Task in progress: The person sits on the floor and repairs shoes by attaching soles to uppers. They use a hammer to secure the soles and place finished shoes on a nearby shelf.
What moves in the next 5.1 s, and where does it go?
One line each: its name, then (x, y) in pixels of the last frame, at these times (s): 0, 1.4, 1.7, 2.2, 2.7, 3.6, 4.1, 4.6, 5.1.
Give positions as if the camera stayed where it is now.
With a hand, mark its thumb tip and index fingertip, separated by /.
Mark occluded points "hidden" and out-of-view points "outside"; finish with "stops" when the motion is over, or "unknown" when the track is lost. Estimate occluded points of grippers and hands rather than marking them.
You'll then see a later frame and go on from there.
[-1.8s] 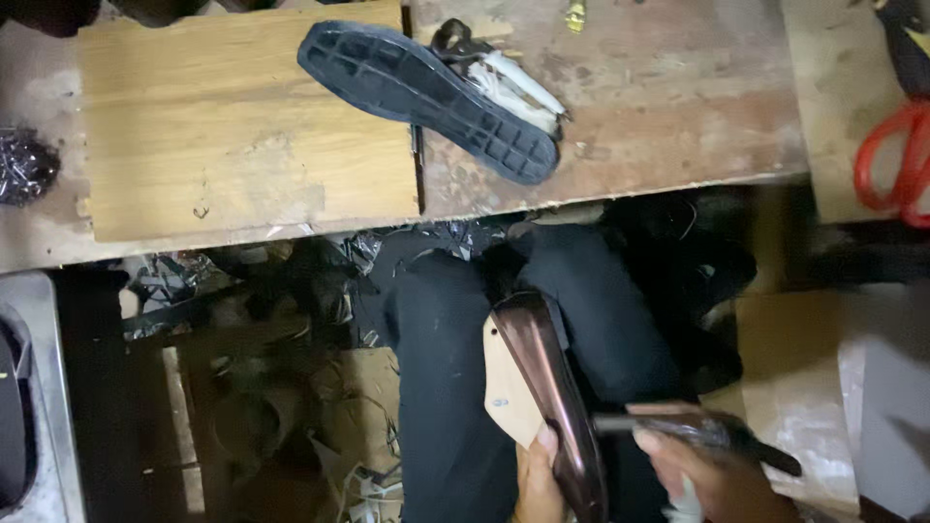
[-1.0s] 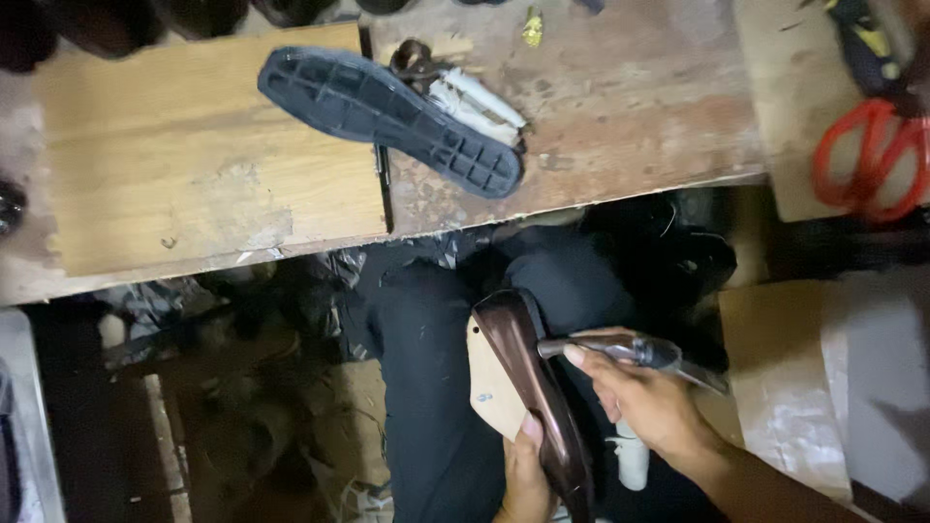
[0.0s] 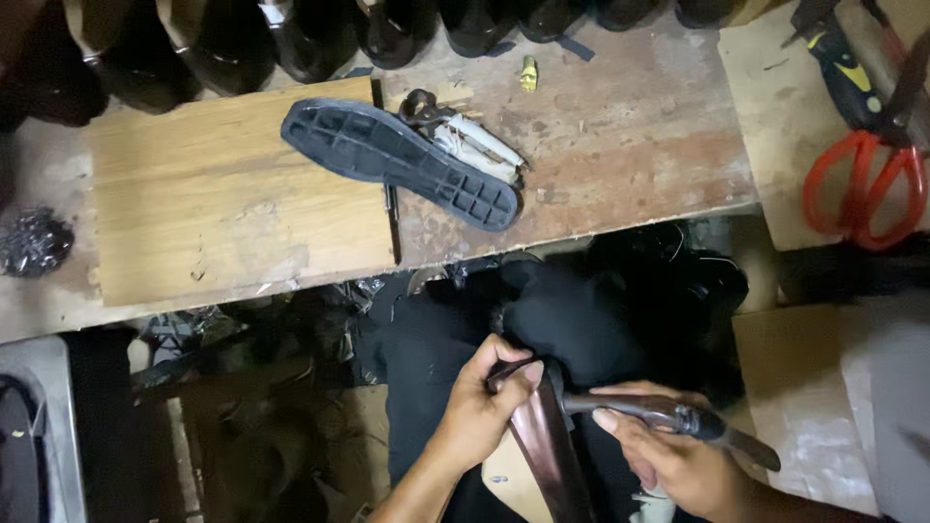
brown soled shoe on last: (536, 450) outside outside outside outside (545, 465) (546, 437) (541, 427) (538, 427)
hammer with white wrapped handle: (666, 450) outside outside outside outside outside (705, 510) (665, 482) outside
left hand: (533, 377)/(525, 370) outside outside outside outside (530, 485)/(561, 464) (552, 483)/(551, 444) (541, 464)/(548, 433) (534, 454)/(545, 427)
right hand: (612, 424)/(596, 404) outside outside outside outside outside/(644, 482) (631, 502)/(617, 482) (622, 448)/(603, 436) outside/(617, 504)

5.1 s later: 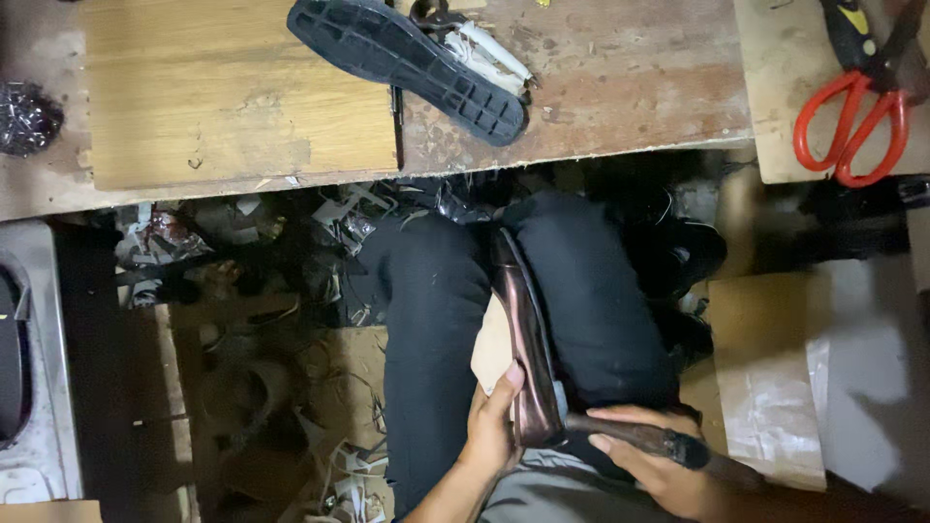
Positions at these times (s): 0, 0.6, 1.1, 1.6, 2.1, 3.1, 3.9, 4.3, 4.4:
brown soled shoe on last: (519, 349) (548, 347) (507, 277) (502, 286) (496, 288) (522, 281) (528, 279) (522, 274) (521, 270)
hammer with white wrapped handle: (671, 456) (623, 428) (661, 392) (667, 336) (605, 316) (748, 389) (759, 384) (676, 402) (590, 341)
left hand: (513, 370)/(525, 351) (493, 388)/(480, 323) (437, 300)/(432, 269) (437, 299)/(438, 271) (504, 335)/(489, 241) (507, 324)/(504, 230) (512, 328)/(509, 231) (506, 321)/(502, 227) (506, 322)/(499, 227)
right hand: (594, 441)/(586, 416) (606, 459)/(621, 404) (642, 418)/(645, 343) (623, 363)/(623, 322) (594, 345)/(606, 312) (638, 390)/(631, 363) (647, 366)/(652, 337) (602, 381)/(604, 360) (580, 366)/(590, 345)

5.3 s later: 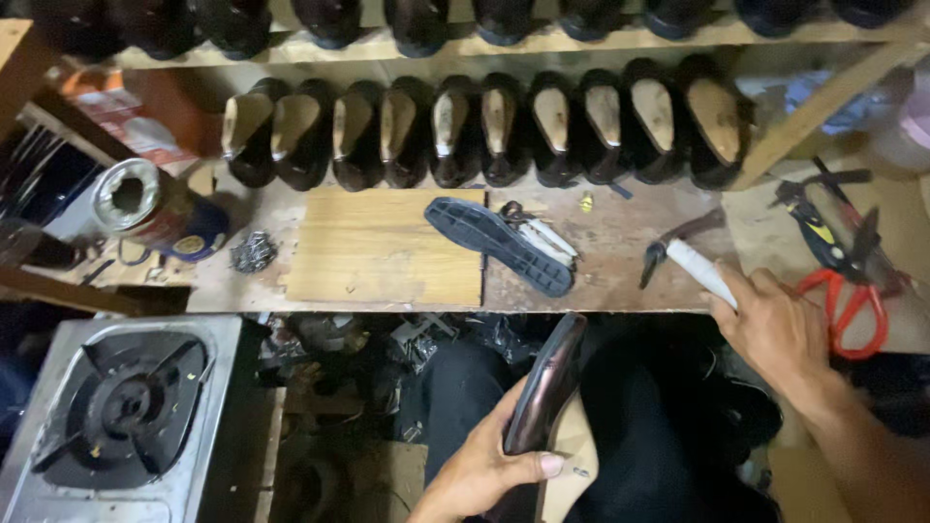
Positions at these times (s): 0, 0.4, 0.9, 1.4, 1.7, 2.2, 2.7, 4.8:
brown soled shoe on last: (549, 429) (561, 408) (613, 418) (577, 429) (566, 436) (590, 431) (594, 365) hidden
left hand: (558, 465)/(546, 373) (555, 432)/(554, 376) (554, 413)/(546, 346) (543, 392)/(537, 359) (534, 403)/(532, 368) (550, 417)/(514, 384) (570, 403)/(535, 329) unknown
right hand: (711, 298)/(721, 263) (585, 428)/(585, 393) (649, 449)/(645, 425) (613, 467)/(601, 431) (591, 471)/(580, 432) (629, 458)/(629, 428) (599, 382)/(601, 344) unknown

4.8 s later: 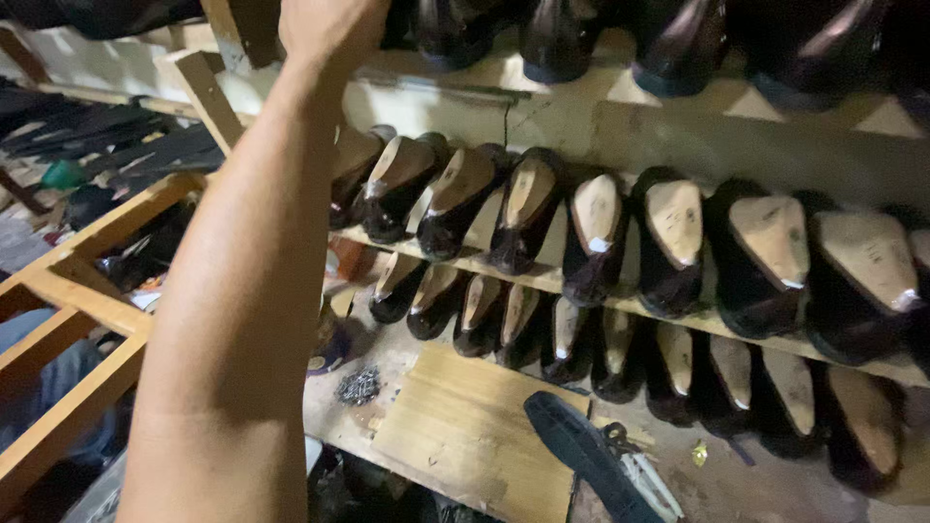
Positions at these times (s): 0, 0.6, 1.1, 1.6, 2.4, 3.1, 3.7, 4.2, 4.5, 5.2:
brown shoe upper on last: hidden hidden hidden (215, 133) outside outside outside outside outside outside
black rubber sole: (591, 465) (591, 465) (591, 465) (591, 465) (591, 465) (591, 465) (591, 465) (578, 464) (601, 461) outside

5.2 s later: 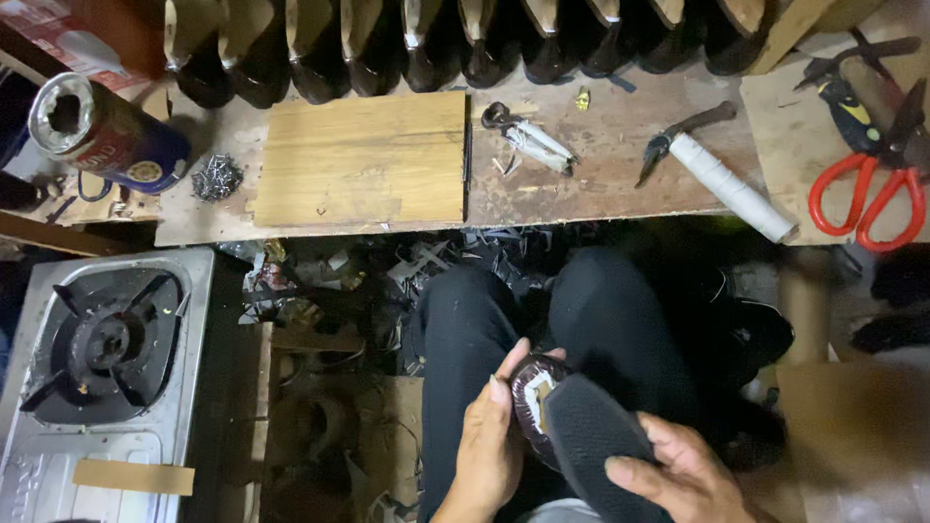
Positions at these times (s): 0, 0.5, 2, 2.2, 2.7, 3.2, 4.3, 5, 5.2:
brown shoe upper on last: (549, 421) (557, 433) (539, 468) (535, 470) (529, 468) (530, 473) (532, 482) (555, 384) (560, 383)
black rubber sole: (610, 465) (600, 458) (547, 511) (544, 511) (534, 514) (538, 520) outside (579, 428) (577, 427)
left hand: (491, 381)/(528, 345) (498, 397)/(531, 353) (485, 489)/(482, 442) (480, 473)/(481, 450) (488, 493)/(486, 461) (488, 502)/(492, 467) (501, 513)/(481, 493) (537, 472)/(517, 427) (554, 459)/(537, 412)
right hand: (615, 467)/(591, 425) (599, 462)/(574, 425) outside/(548, 504) (547, 509)/(568, 510) (536, 506)/(559, 511) (531, 510)/(569, 509) (576, 517)/(591, 521) (622, 411)/(621, 347) (597, 385)/(596, 354)

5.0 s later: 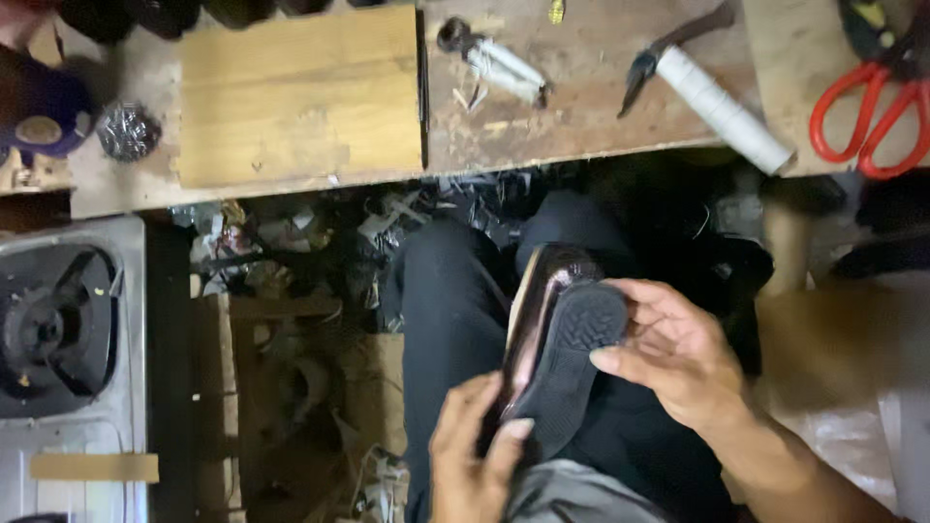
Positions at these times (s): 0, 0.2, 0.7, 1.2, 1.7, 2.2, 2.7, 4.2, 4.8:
brown shoe upper on last: (536, 334) (542, 332) (543, 337) (546, 330) (549, 342) (544, 331) (543, 324) (547, 375) (535, 397)
black rubber sole: (564, 375) (561, 369) (553, 377) (559, 389) (560, 381) (554, 357) (560, 336) (554, 403) (544, 424)
left hand: (520, 425)/(497, 382) (538, 410)/(519, 363) (501, 307)/(507, 286) (536, 277)/(521, 255) (507, 312)/(509, 292) (533, 312)/(513, 300) (534, 283)/(514, 280) (548, 395)/(526, 363) (552, 426)/(522, 393)
right hand: (608, 358)/(607, 291) (582, 331)/(580, 298) (572, 358)/(572, 324) (577, 364)/(576, 334) (580, 350)/(586, 317) (573, 336)/(582, 308) (579, 318)/(584, 295) (562, 399)/(578, 375) (548, 417)/(565, 395)

